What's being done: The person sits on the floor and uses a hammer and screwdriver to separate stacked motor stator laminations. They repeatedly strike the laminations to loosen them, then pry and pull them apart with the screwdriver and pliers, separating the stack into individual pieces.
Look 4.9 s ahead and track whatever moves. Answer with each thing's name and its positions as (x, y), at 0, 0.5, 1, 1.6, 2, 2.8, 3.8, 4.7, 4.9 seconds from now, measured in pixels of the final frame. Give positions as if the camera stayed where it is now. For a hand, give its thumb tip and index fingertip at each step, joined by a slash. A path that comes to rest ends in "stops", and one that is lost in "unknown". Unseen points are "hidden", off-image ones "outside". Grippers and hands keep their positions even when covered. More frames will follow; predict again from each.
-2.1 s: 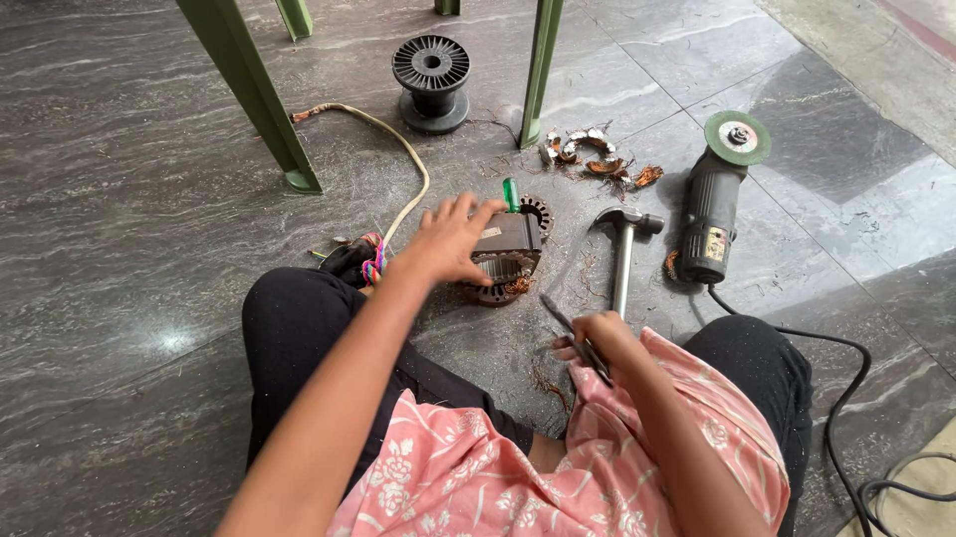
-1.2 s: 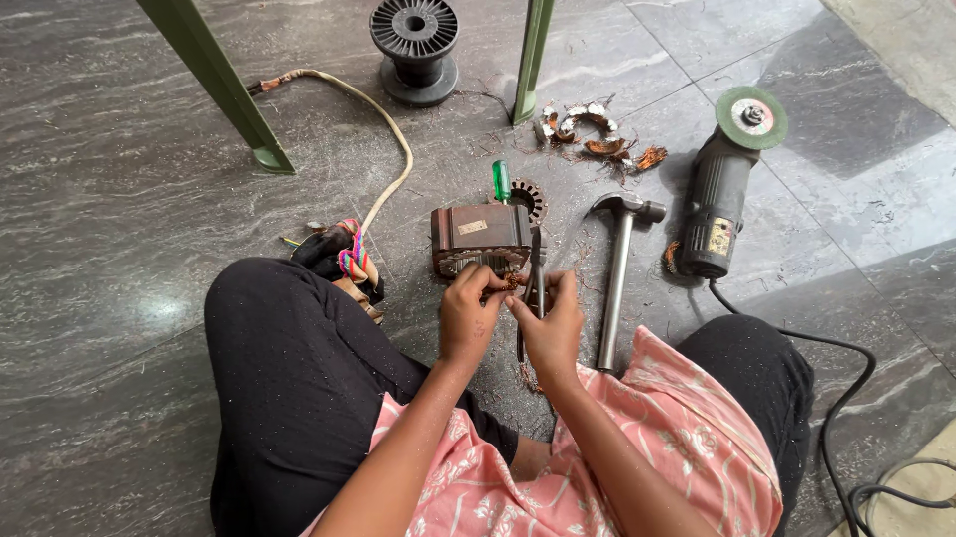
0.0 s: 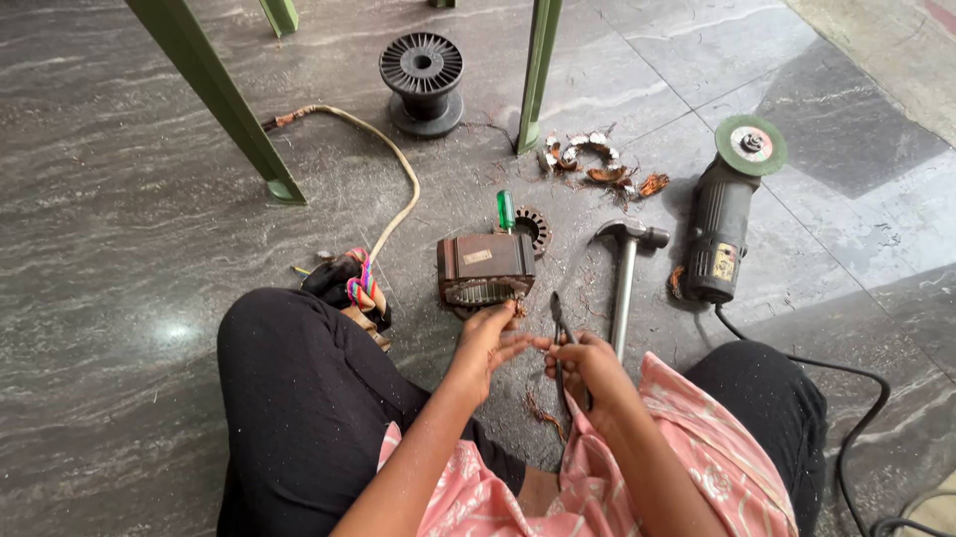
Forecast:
metal pliers: (565, 343) (562, 319) (549, 312) (567, 361) (556, 377) (544, 362) (569, 318) (636, 357) (627, 358)
copper wire bundle: (517, 310) (516, 312) (517, 317) (516, 314) (515, 305) (519, 310) (518, 293) (607, 283) (607, 281)
left hand: (508, 304)/(515, 308) (510, 307)/(521, 322) (505, 311)/(523, 325) (507, 305)/(522, 320) (500, 295)/(521, 316) (517, 265)/(502, 239) (540, 263)/(514, 221) (537, 253)/(500, 213) (539, 269)/(503, 227)
right hand: (556, 350)/(560, 339) (537, 312)/(552, 318) (527, 315)/(545, 309) (555, 373)/(555, 364) (550, 387)/(532, 367) (534, 377)/(534, 360) (559, 346)/(583, 328) (606, 393)/(632, 389) (604, 382)/(627, 380)

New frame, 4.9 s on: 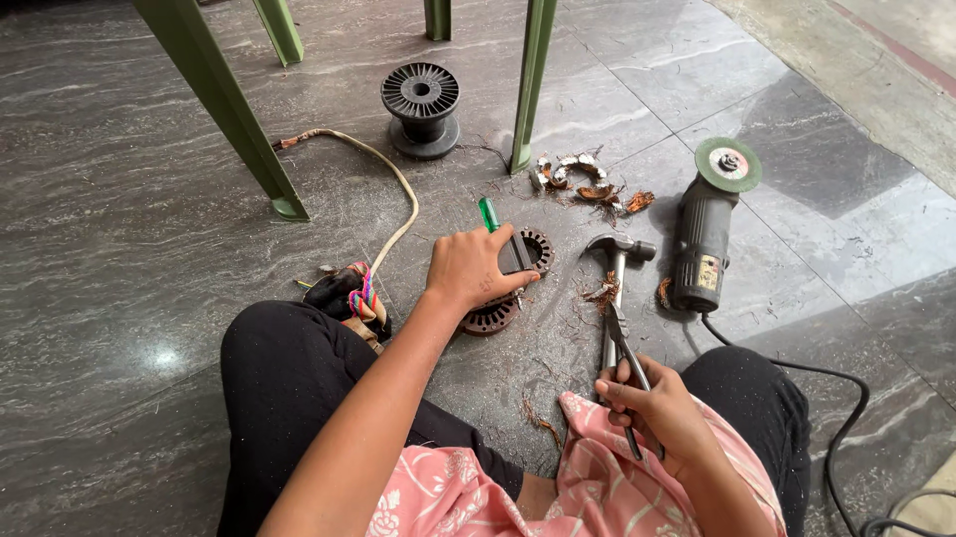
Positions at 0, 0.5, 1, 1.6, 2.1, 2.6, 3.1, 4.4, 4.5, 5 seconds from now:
metal pliers: (624, 364) (615, 367) (617, 352) (599, 304) (551, 374) (585, 372) (616, 363) (552, 339) (583, 349) (545, 327)
green-handled screwdriver: (490, 218) (490, 218) (490, 218) (490, 218) (490, 218) (476, 216) (447, 239) stops
copper wire bundle: (603, 289) (593, 294) (594, 281) (608, 211) stops
left hand: (538, 281)/(502, 242) (537, 284)/(499, 245) (541, 284)/(503, 244) (544, 289)/(499, 252) (546, 284)/(501, 246) (549, 273)/(494, 257) (547, 257)/(486, 251) (538, 253)/(480, 255) stops
right hand: (603, 388)/(626, 386) (600, 397)/(615, 388) (611, 383)/(617, 374) (589, 314)/(569, 304) (545, 396)/(530, 377) (575, 377)/(565, 382) (602, 342)/(609, 345) (530, 356)/(532, 344) (549, 348)/(557, 339) (528, 355)/(529, 339)

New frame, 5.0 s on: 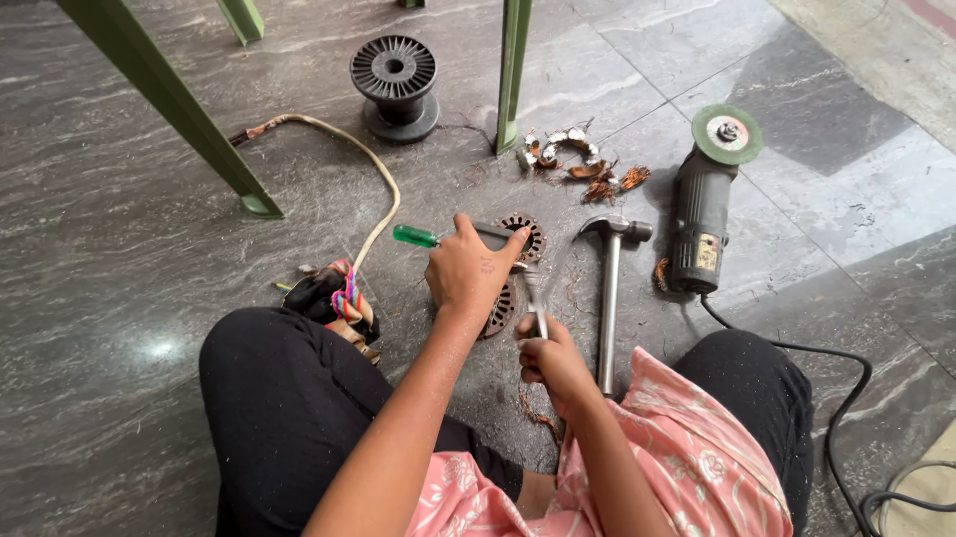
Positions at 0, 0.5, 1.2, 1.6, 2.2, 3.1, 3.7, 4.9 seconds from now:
square brown motor stator: (474, 264) (473, 265) (473, 266) (474, 264) (468, 260) (458, 265) stops
metal pliers: (538, 313) (575, 308) (576, 307) (542, 306) stops
steel claw hammer: (611, 285) (611, 285) (611, 285) (609, 279) (588, 328) (606, 319) (543, 324) (591, 330)
green-handled screwdriver: (420, 237) (419, 239) (415, 242) (414, 237) (414, 234) (401, 240) (392, 239) (399, 228)
left hand: (527, 234)/(467, 240) (525, 235)/(469, 240) (521, 238)/(460, 236) (525, 239)/(459, 237) (519, 226)/(459, 231) (499, 231)/(451, 232) (490, 228)/(443, 229) (496, 232)/(451, 224)
right hand: (522, 340)/(523, 324) (542, 318)/(554, 307) (551, 311)/(569, 308) (582, 297)/(617, 278) (607, 305)/(578, 317) (619, 316)/(589, 321) (543, 297)/(528, 322) (624, 316)/(586, 323)

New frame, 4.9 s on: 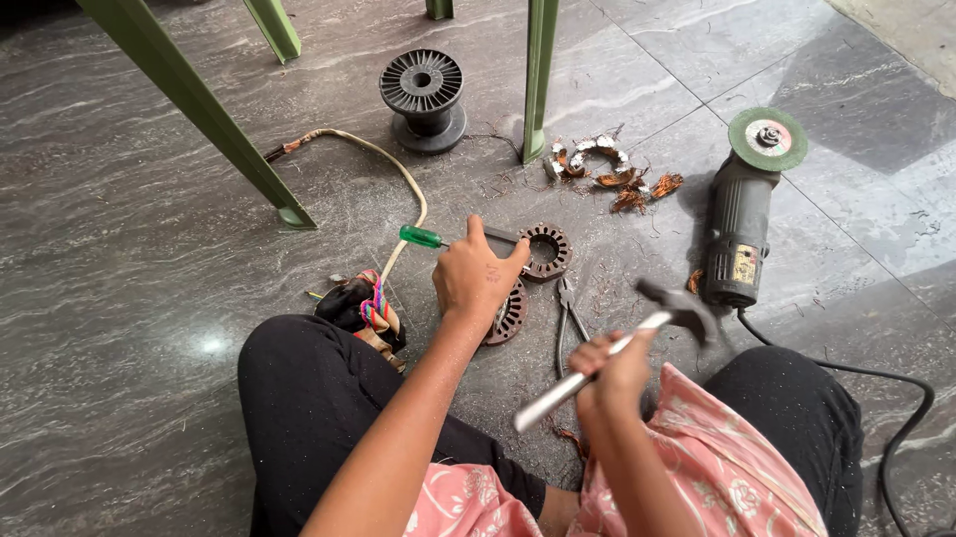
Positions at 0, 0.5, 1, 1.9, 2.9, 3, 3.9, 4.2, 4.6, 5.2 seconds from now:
square brown motor stator: (481, 272) (479, 271) (474, 268) (470, 268) (469, 266) (465, 265) (457, 262) (463, 264) (462, 260) (500, 293)
steel claw hammer: (620, 346) (590, 348) (554, 343) (589, 338) (560, 329) (550, 327) (535, 330) (614, 330) (603, 321) (654, 309)
green-handled screwdriver: (427, 239) (425, 239) (420, 236) (413, 235) (411, 232) (406, 234) (393, 238) (402, 232) (405, 229) (513, 221)
left hand: (524, 243)/(479, 233) (520, 243)/(475, 235) (515, 242)/(469, 233) (513, 238)/(466, 230) (511, 235)/(465, 229) (510, 235)/(458, 220) (497, 230)/(445, 219) (506, 235)/(456, 224) (507, 238)/(457, 216) (528, 248)/(515, 229)
right hand: (658, 329)/(617, 335) (598, 321)/(581, 330) (565, 319)/(546, 340) (620, 318)/(583, 333) (584, 310)/(559, 330) (569, 304)/(545, 329) (540, 309)/(527, 336) (646, 319)/(614, 326) (612, 306)/(597, 322) (634, 319)/(666, 304)

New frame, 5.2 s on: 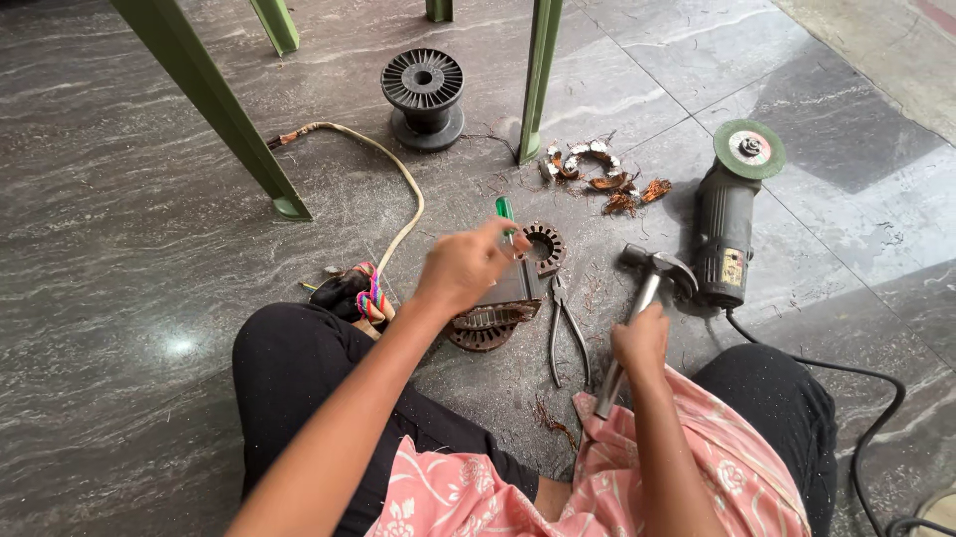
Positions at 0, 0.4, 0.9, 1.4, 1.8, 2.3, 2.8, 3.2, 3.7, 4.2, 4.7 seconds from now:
square brown motor stator: (493, 292) (500, 294) (509, 325) (487, 307) (497, 312) (495, 319) (514, 317) (517, 317) (511, 319) (517, 324) (530, 331)
green-handled screwdriver: (506, 218) (506, 218) (538, 234) (544, 240) (540, 263) (548, 266) (566, 281) (571, 278) (561, 286) (577, 300) (585, 293)
left hand: (522, 248)/(508, 230) (446, 259)/(468, 271) (473, 288)/(479, 304) (474, 301)/(470, 308) (491, 289)/(460, 268) (473, 318)/(469, 282) (490, 310)/(500, 268) (492, 310)/(503, 269) (490, 308)/(503, 269) (494, 314)/(514, 274) (502, 317)/(525, 278)
right hand: (619, 323)/(649, 308) (563, 271)/(541, 280) (553, 259)/(540, 276) (541, 263)/(533, 275) (527, 270)/(542, 264) (531, 249)/(540, 291) (537, 300)/(567, 312) (553, 252)/(555, 289) (532, 300)/(559, 311) (553, 294)/(576, 329) (559, 291)/(561, 304)

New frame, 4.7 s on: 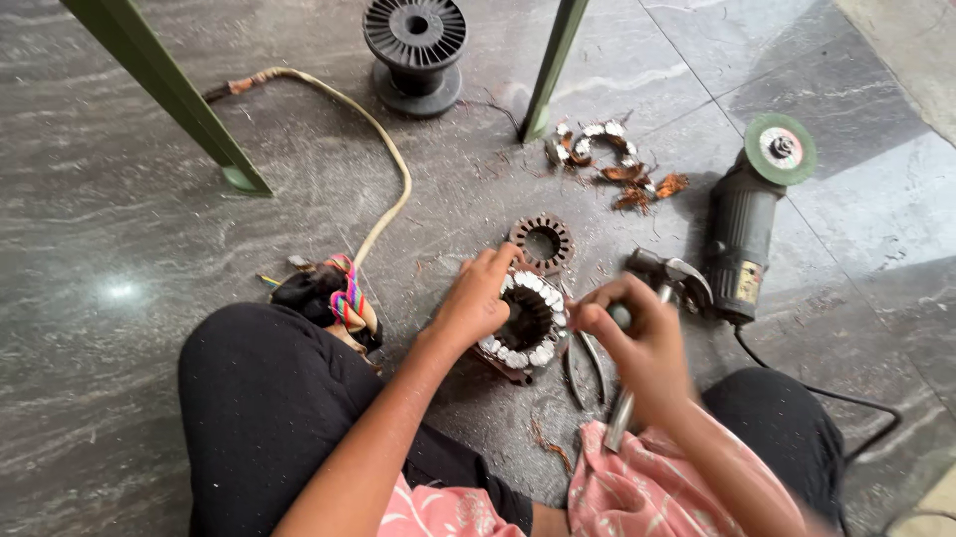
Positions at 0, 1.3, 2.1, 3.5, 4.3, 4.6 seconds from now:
square brown motor stator: (520, 322) (517, 329) (515, 336) (445, 324) (423, 307) (421, 298)
green-handled screwdriver: (612, 316) (595, 333) (594, 349) (512, 384) (487, 355) (483, 338)
left hand: (486, 300)/(514, 259) (498, 303)/(535, 266) (494, 308)/(529, 274) (478, 258)/(456, 237) (476, 266)/(459, 264) (463, 256)/(449, 253)
right hand: (566, 295)/(567, 308) (563, 302)/(575, 333) (543, 383)/(583, 375) (497, 361)/(490, 369) (473, 347)/(472, 372) (468, 332)/(470, 353)

